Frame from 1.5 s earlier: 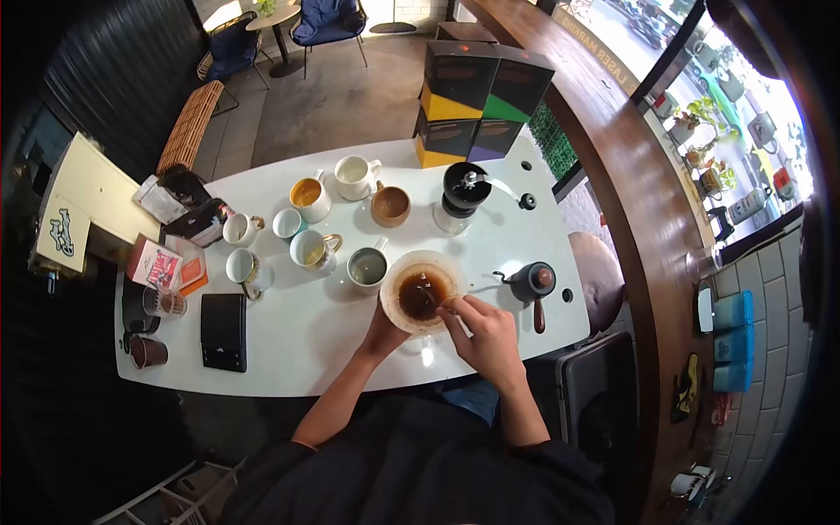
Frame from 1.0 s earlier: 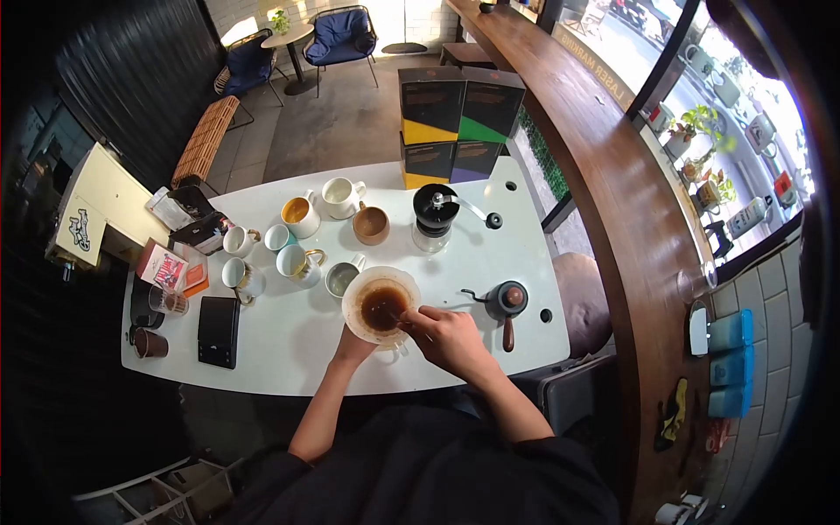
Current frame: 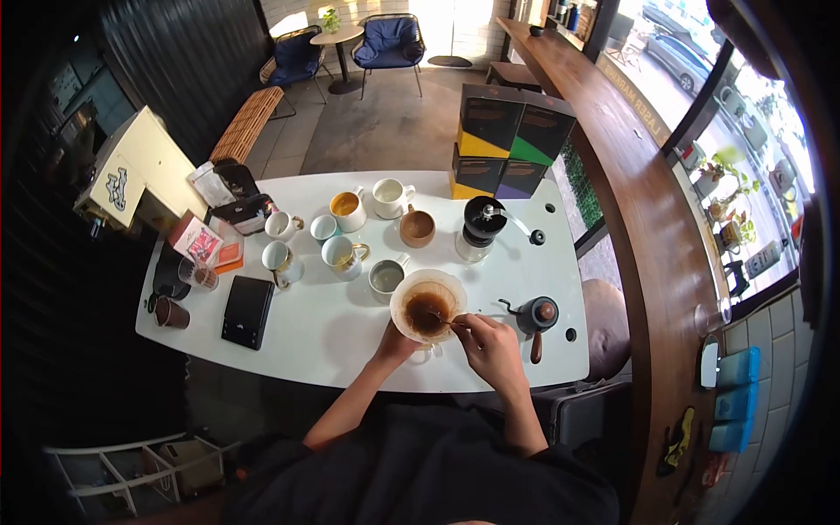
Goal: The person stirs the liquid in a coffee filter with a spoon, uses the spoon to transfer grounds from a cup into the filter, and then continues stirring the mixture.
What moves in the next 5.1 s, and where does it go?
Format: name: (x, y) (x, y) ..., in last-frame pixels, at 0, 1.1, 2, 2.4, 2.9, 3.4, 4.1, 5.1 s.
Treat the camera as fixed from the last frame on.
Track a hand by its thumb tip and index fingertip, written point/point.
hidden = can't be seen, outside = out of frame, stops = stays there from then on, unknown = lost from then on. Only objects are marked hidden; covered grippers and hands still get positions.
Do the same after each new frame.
clear coffee dripper with paper filter: (428, 306) (424, 306) (427, 307) (426, 307) (426, 308) (425, 306) (424, 305) (419, 281)
metal spoon: (444, 320) (446, 308) (440, 306) (440, 308) (442, 304) (443, 302) (442, 303) (439, 284)
left hand: (439, 335)/(429, 303) (438, 329)/(427, 297) (435, 324)/(427, 297) (436, 324)/(430, 297) (434, 321)/(430, 297) (434, 325)/(426, 296) (439, 331)/(425, 292) (441, 317)/(426, 272)
right hand: (456, 329)/(456, 323) (456, 316)/(458, 311) (452, 310)/(452, 306) (447, 313)/(449, 310) (451, 312)/(452, 308) (448, 306)/(453, 304) (447, 307)/(446, 301) (444, 281)/(451, 278)

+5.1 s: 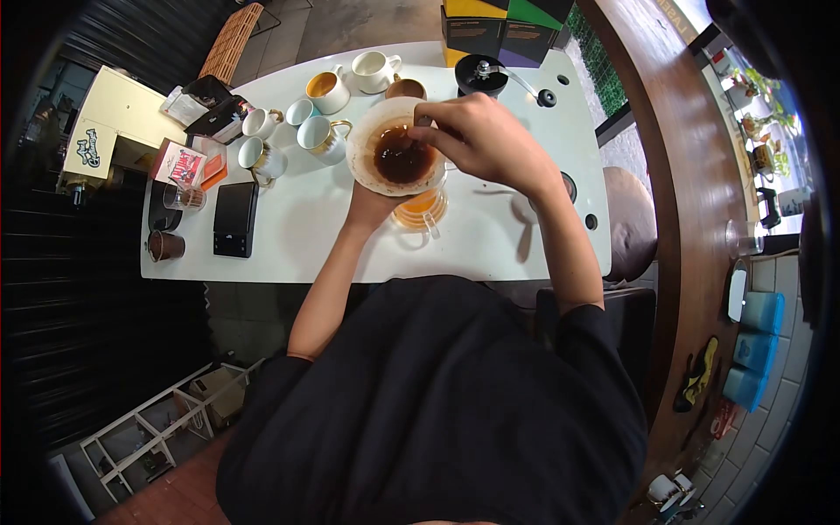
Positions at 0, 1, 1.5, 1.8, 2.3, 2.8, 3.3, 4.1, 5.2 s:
clear coffee dripper with paper filter: (399, 147) (379, 118) (380, 123) (384, 125) (388, 130) (391, 139) (389, 142) (386, 147) (389, 155)
metal spoon: (412, 139) (402, 106) (399, 115) (402, 116) (401, 118) (398, 127) (399, 134) (402, 134) (392, 150)
left hand: (429, 187)/(407, 136) (421, 166)/(390, 105) (422, 170)/(390, 111) (424, 174)/(396, 115) (426, 179)/(400, 122) (424, 180)/(400, 128) (421, 184)/(397, 133) (421, 194)/(395, 139) (420, 201)/(394, 142)
right hand: (417, 134)/(429, 132) (400, 87)/(404, 81) (400, 102)/(393, 86) (403, 101)/(396, 88) (402, 107)/(391, 87) (403, 114)/(397, 103) (401, 120)/(391, 105) (402, 134)/(405, 128) (404, 157)/(403, 148)

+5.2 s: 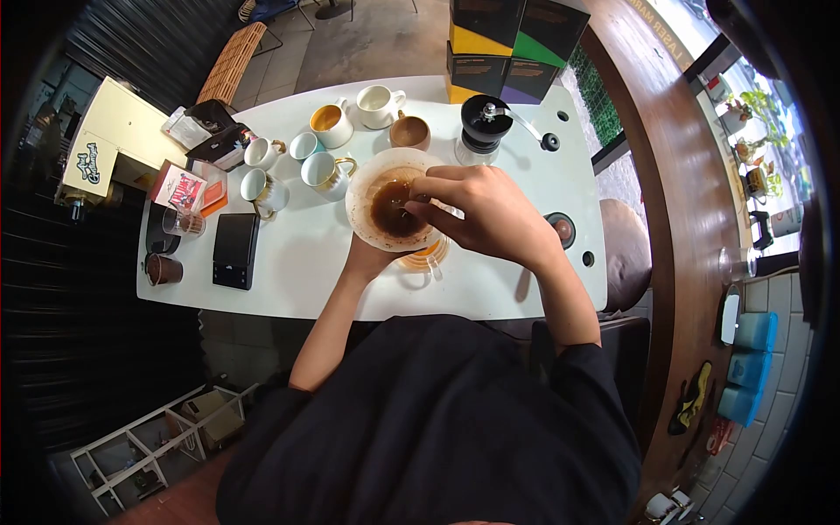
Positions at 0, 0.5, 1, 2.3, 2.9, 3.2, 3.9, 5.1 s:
metal spoon: (406, 205) (410, 192) (415, 191) (419, 203) (424, 205) (420, 195) (415, 197) (412, 204)
right hand: (418, 213)/(416, 203) (415, 196)/(420, 189) (425, 194)/(433, 187) (432, 204)/(442, 201) (433, 212)/(432, 201) (428, 205)/(431, 190) (429, 201)/(423, 187) (421, 212)/(414, 195)

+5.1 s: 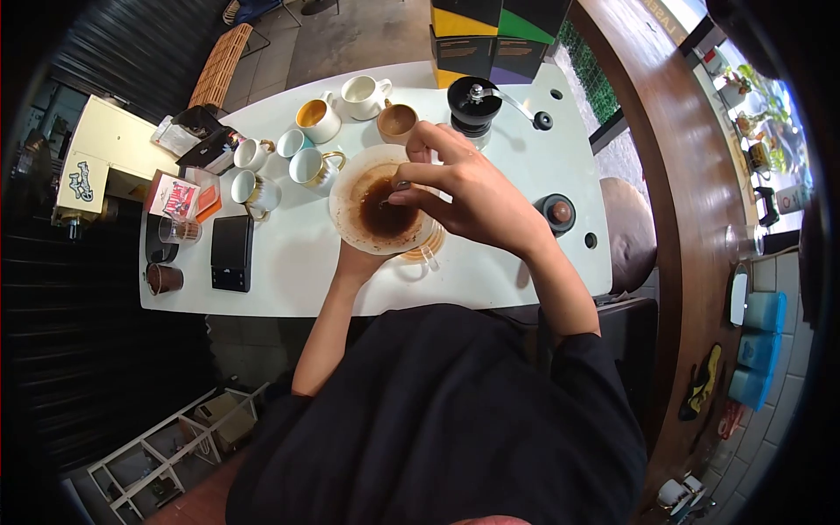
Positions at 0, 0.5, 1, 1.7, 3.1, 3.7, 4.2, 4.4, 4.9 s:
clear coffee dripper with paper filter: (383, 201) (382, 194) (375, 189) (382, 187) hidden (375, 174) stops
metal spoon: (392, 196) (397, 191) (399, 187) (415, 194) (413, 169) (405, 167) (402, 166) (397, 171) (412, 155)
right hand: (403, 203)/(395, 186) (405, 194)/(410, 178) (395, 194)/(404, 179) (413, 202)/(418, 185) (414, 175)/(418, 157) (411, 173)/(401, 151) (409, 168)/(399, 146) (405, 167)/(395, 145) (420, 129)/(428, 112)

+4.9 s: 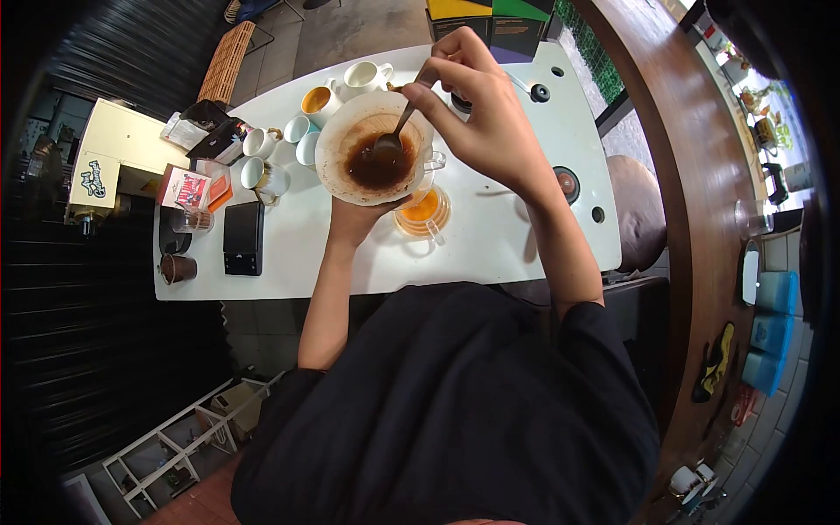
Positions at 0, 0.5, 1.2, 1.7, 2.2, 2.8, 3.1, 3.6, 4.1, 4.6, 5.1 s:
clear coffee dripper with paper filter: (375, 148) (384, 146) (373, 152) (372, 153) (374, 155) (374, 159) (378, 163) (389, 174) (399, 184) stops
metal spoon: (402, 121) (405, 125) (386, 132) (374, 143) (376, 143) (379, 145) (395, 143) (419, 157) (427, 167) stops
right hand: (406, 96)/(415, 81) (403, 132)/(401, 115) (387, 133)/(384, 120) (380, 146)/(374, 129) (380, 150)/(375, 132) (377, 148)/(387, 131) (395, 139)/(407, 125) (430, 149)/(443, 141) (437, 164)/(447, 160) stops

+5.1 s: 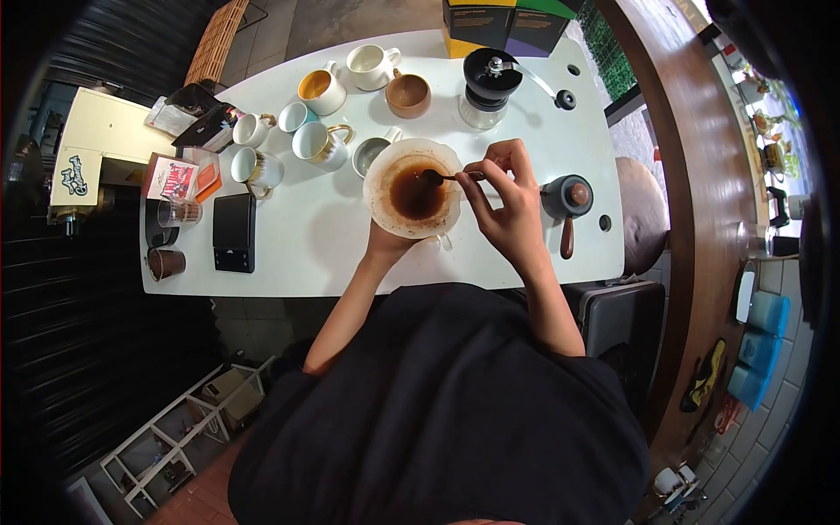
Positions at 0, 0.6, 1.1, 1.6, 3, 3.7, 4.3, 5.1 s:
metal spoon: (449, 177) (448, 200) (453, 198) (446, 199) (441, 212) (442, 223) (438, 214) (452, 190)
right hand: (459, 180)/(470, 175) (447, 204)/(457, 199) (471, 189)/(478, 191) (477, 183)/(477, 193) (461, 211)/(468, 207) (459, 230)/(467, 225) (454, 222)/(462, 216) (464, 203)/(471, 195)

